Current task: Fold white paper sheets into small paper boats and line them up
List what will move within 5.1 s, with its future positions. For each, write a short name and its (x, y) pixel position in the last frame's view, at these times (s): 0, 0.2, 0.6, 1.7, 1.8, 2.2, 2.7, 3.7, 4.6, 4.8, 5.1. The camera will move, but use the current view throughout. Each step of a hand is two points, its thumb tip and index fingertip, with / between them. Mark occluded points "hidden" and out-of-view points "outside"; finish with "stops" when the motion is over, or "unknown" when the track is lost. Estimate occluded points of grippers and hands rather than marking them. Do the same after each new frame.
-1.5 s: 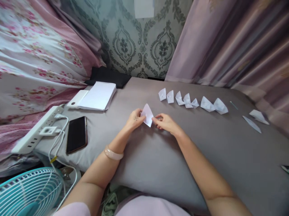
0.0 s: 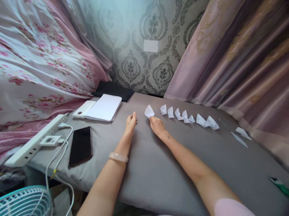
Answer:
white paper boat: (149, 112) (154, 107) stops
right hand: (150, 120)/(149, 121) (154, 113)/(153, 113) (156, 112)/(154, 112) (152, 130)/(150, 129) (151, 138)/(149, 137) (153, 147)/(148, 143) stops

